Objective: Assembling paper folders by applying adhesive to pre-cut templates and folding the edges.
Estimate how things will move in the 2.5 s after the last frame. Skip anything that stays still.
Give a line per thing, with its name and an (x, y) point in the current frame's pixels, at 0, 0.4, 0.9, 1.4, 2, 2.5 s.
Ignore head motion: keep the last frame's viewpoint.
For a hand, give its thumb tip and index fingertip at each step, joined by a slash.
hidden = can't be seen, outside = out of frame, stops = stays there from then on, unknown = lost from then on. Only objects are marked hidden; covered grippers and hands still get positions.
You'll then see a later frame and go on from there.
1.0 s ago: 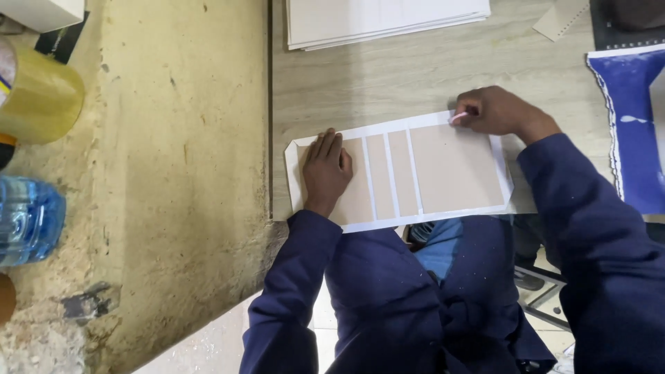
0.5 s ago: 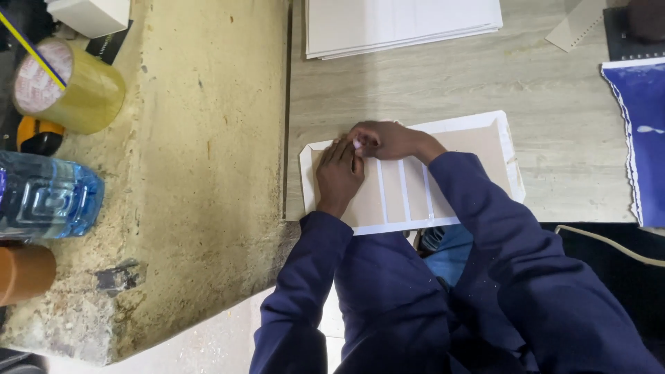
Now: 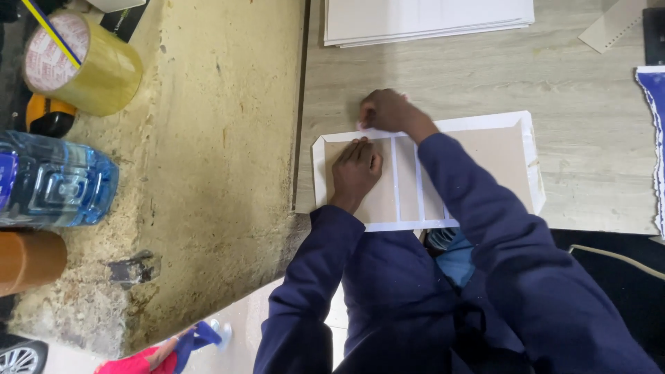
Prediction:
white-edged cardboard folder template: (426, 172) (425, 176) (423, 201) (435, 236) (478, 244) (552, 176)
small pink and white folding tool: (364, 121) (358, 101) (438, 62) stops
left hand: (372, 151)/(371, 151) (380, 153)/(375, 150) (392, 247)/(390, 241) (374, 222)/(364, 215) (438, 248)/(408, 212) (405, 235)/(400, 226)
right hand: (363, 125)/(363, 122) (366, 108)/(356, 97) (451, 164)/(465, 143) (398, 209)/(368, 146) (468, 211)/(450, 197) (648, 81)/(642, 50)

